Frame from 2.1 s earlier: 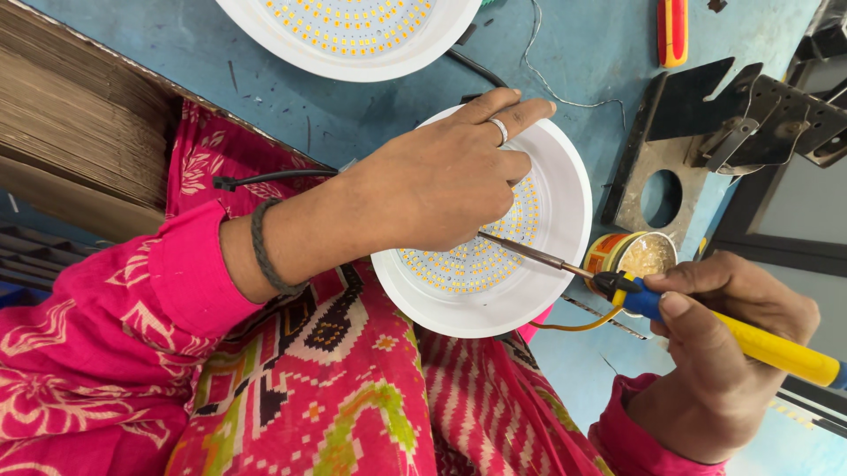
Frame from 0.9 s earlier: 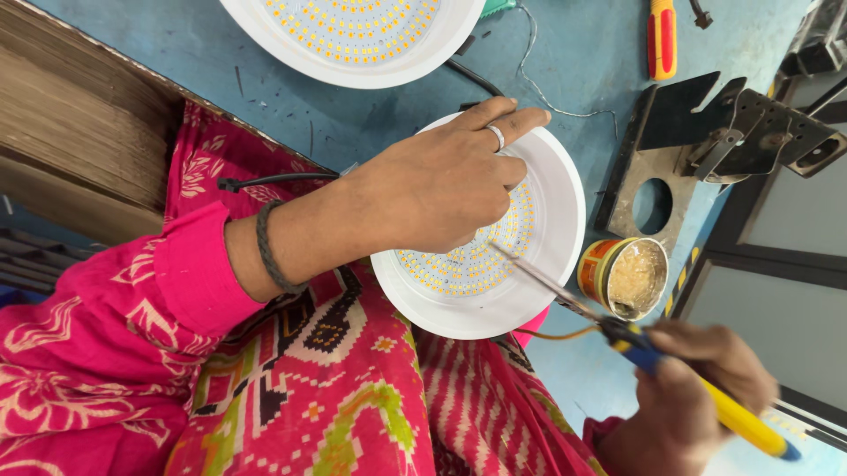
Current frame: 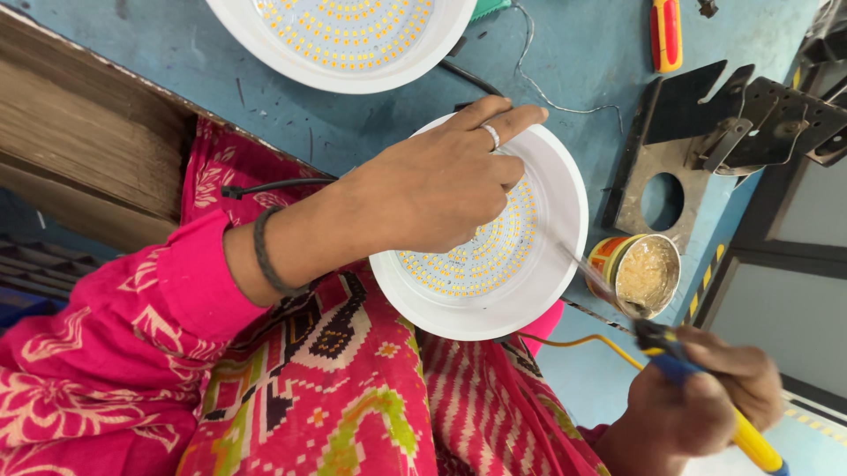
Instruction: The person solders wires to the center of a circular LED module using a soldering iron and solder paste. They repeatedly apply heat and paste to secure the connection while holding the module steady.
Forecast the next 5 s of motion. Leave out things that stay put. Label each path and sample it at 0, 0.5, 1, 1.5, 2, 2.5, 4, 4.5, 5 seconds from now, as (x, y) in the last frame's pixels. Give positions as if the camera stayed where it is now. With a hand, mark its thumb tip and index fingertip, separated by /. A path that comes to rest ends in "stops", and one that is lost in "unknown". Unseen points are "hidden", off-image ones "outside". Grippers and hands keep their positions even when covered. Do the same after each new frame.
blue and yellow soldering iron: (671, 361) (646, 353) (621, 338) (665, 371) (607, 380) (585, 331) (628, 340) stops
round white LED module: (478, 226) (466, 237) (462, 241) (465, 233) (424, 230) (405, 212) (493, 223) stops
left hand: (469, 197)/(476, 189) (459, 220)/(444, 221) (450, 227)/(435, 228) (452, 214)/(451, 211) (444, 213)/(436, 206) (427, 206)/(416, 198) (482, 207)/(471, 208) stops
right hand: (712, 377)/(692, 355) (619, 405)/(661, 398) (599, 390)/(636, 376) (688, 417)/(683, 380) (567, 381)/(594, 380) (547, 333)/(574, 331) (650, 354)/(651, 353) (659, 366)/(658, 361) (669, 353)/(659, 352)

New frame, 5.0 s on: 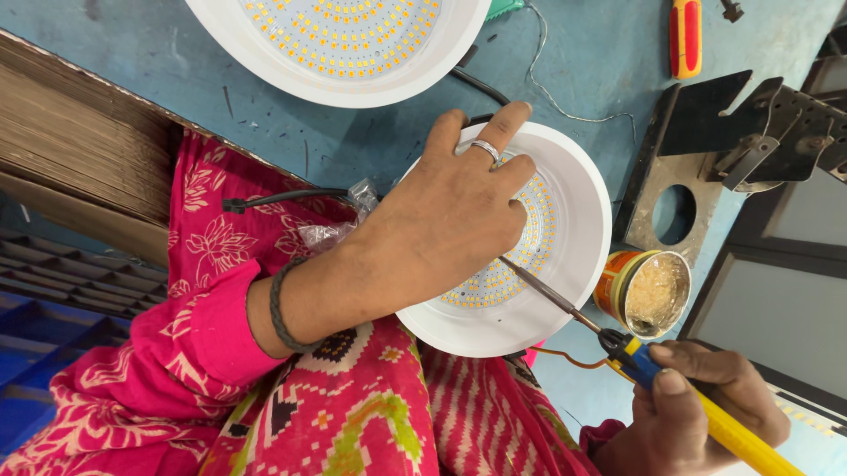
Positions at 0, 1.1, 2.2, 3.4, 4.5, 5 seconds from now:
blue and yellow soldering iron: (638, 361) (691, 372) (623, 312) (593, 366) (625, 368) (615, 378)
left hand: (489, 220)/(476, 220) (487, 217)/(473, 220) (468, 223)/(477, 200) (485, 217)/(483, 213) (491, 189)/(493, 187) (497, 188)/(495, 186)
right hand: (679, 376)/(667, 373) (723, 383)/(702, 376) (594, 381)/(627, 345) (590, 433)/(594, 387) (666, 394)/(624, 386) (660, 416)/(643, 395)

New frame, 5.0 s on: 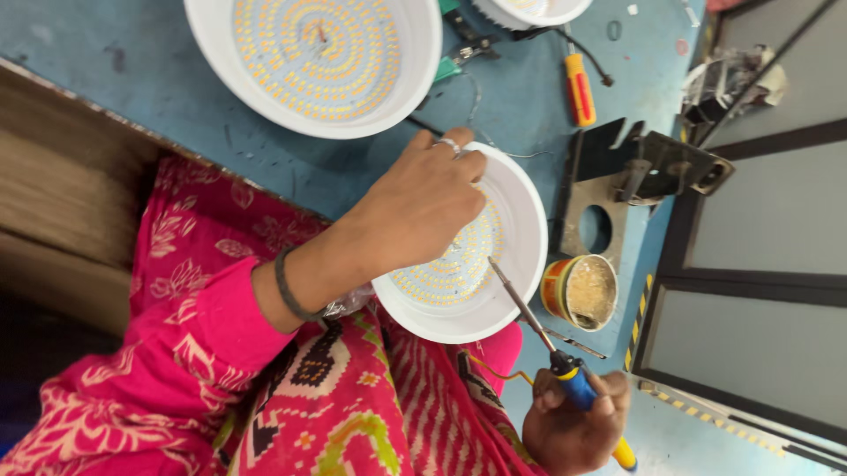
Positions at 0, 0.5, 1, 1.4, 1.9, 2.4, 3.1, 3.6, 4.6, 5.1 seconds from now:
blue and yellow soldering iron: (570, 376) (559, 361) (563, 352) (563, 351) (577, 357) (555, 338) (524, 336) (517, 352) (514, 349) (524, 343)
round white LED module: (457, 243) (455, 251) (454, 254) (454, 254) (454, 254) (487, 209) (482, 216) (481, 227) stops
left hand: (452, 211)/(451, 210) (457, 212)/(457, 213) (455, 212)/(458, 213) (458, 212)/(458, 215) (447, 215)/(453, 218) (426, 252)/(435, 207) (479, 293)/(450, 210) (459, 333)/(446, 228) (442, 281)/(453, 217) (440, 282)/(448, 222)
right hand: (611, 402)/(596, 388) (602, 382)/(586, 378) (604, 363)/(587, 362) (601, 360)/(587, 362) (621, 369)/(601, 374) (562, 368)/(573, 347) (553, 358)/(547, 357) (542, 374)/(545, 380) (525, 366)/(543, 363) (528, 361)/(551, 356)

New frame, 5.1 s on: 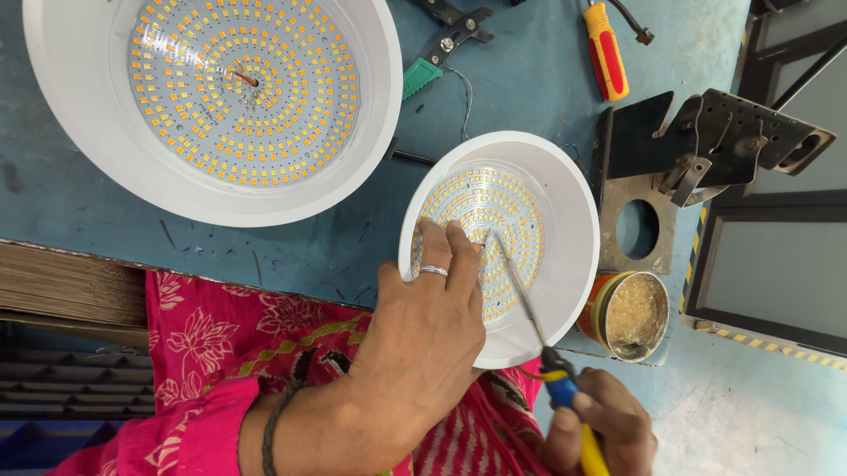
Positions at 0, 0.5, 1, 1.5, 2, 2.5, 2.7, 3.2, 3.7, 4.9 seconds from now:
blue and yellow soldering iron: (559, 379) (559, 375) (573, 381) (576, 394) (614, 379) (554, 349) (539, 362) (551, 326) (546, 355) (649, 183)
round white LED module: (499, 250) (500, 249) (499, 249) (494, 250) (496, 249) (463, 243) (468, 247) (455, 240) (455, 256) (472, 272)
left hand: (453, 325)/(455, 252) (453, 323)/(456, 249) (454, 323)/(458, 252) (451, 322)/(463, 246) (442, 329)/(469, 243) (383, 308)/(390, 257) (417, 334)/(413, 241) (437, 264)/(425, 243) (438, 261)/(423, 254) (315, 240)/(316, 198)
right hand: (564, 400)/(592, 395) (565, 398)/(592, 394) (581, 404)/(615, 403) (593, 417)/(623, 420) (595, 431)/(641, 404) (496, 376)/(534, 371) (474, 387)/(514, 384) (483, 347)/(531, 343) (480, 376)/(524, 373) (549, 217)/(610, 202)

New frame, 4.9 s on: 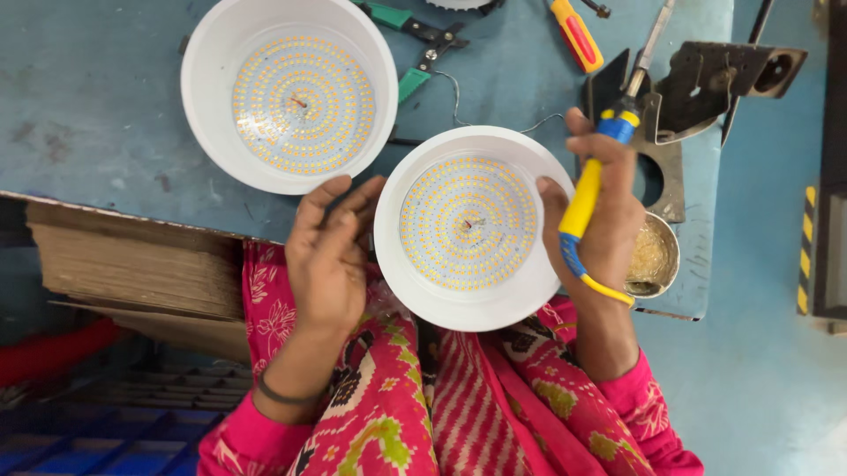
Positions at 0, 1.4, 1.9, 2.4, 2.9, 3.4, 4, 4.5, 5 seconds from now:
blue and yellow soldering iron: (617, 127) (575, 148) (503, 174) (509, 162) (495, 156) (482, 159) (481, 162) (470, 160) (522, 163)
round white LED module: (475, 229) (447, 233) (451, 234) (454, 199) (435, 212) stops
left hand: (349, 216)/(347, 183) (396, 251)/(374, 210) (397, 241)/(399, 207) (397, 172)/(404, 146) (420, 231)/(434, 210) (411, 238)/(416, 229) (418, 222)/(420, 216) (423, 214)/(416, 214) (408, 225)/(414, 223)
right hand: (542, 177)/(580, 148) (505, 190)/(548, 157) (464, 229)/(473, 204) (480, 216)/(482, 196) (469, 211)/(474, 189) (466, 224)/(464, 200) (467, 224)/(461, 198) (462, 228)/(451, 196) (484, 232)/(500, 203)

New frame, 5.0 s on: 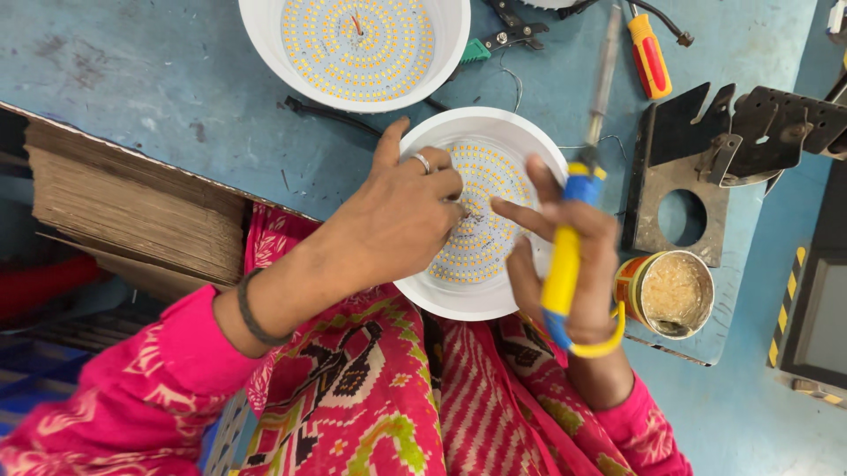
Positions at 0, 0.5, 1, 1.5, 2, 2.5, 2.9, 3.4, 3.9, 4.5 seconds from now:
blue and yellow soldering iron: (584, 180) (803, 397) (785, 384) (769, 372) (755, 362) (744, 340) (772, 286) (628, 177) (616, 176) (606, 178)
round white LED module: (478, 214) (473, 216) (479, 209) (468, 211) (454, 214) (449, 212) (479, 215) (492, 214) stops
open tin of solder paste: (667, 292) (667, 292) (667, 292) (667, 292) (667, 292) (668, 292) (602, 270) (503, 220) (493, 220) (478, 220)
left hand: (444, 221)/(448, 220) (450, 214)/(446, 215) (466, 213)/(462, 204) (448, 220)/(447, 217) (425, 235)/(442, 220) (435, 245)/(447, 218) (443, 239)/(454, 220) (450, 245)/(455, 230) (454, 245)/(464, 230) (457, 249)/(459, 238)
right hand: (524, 243)/(555, 218) (688, 390)/(754, 411) unknown

